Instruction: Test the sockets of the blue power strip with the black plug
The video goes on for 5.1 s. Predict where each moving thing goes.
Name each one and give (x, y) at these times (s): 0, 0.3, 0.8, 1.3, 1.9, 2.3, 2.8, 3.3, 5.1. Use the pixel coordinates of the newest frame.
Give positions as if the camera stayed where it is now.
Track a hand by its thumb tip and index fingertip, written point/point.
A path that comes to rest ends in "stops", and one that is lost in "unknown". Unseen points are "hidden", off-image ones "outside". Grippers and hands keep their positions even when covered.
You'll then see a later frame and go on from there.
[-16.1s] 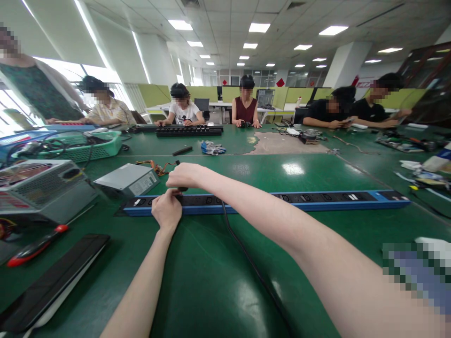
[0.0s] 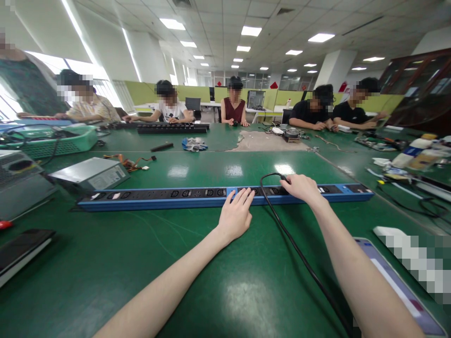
black plug with power cord: (286, 182) (287, 183) (310, 177) (309, 181) (309, 186) (308, 188) (309, 187) (310, 186) hidden
right hand: (283, 180)/(289, 186) (284, 177)/(290, 183) (307, 173)/(308, 175) unknown

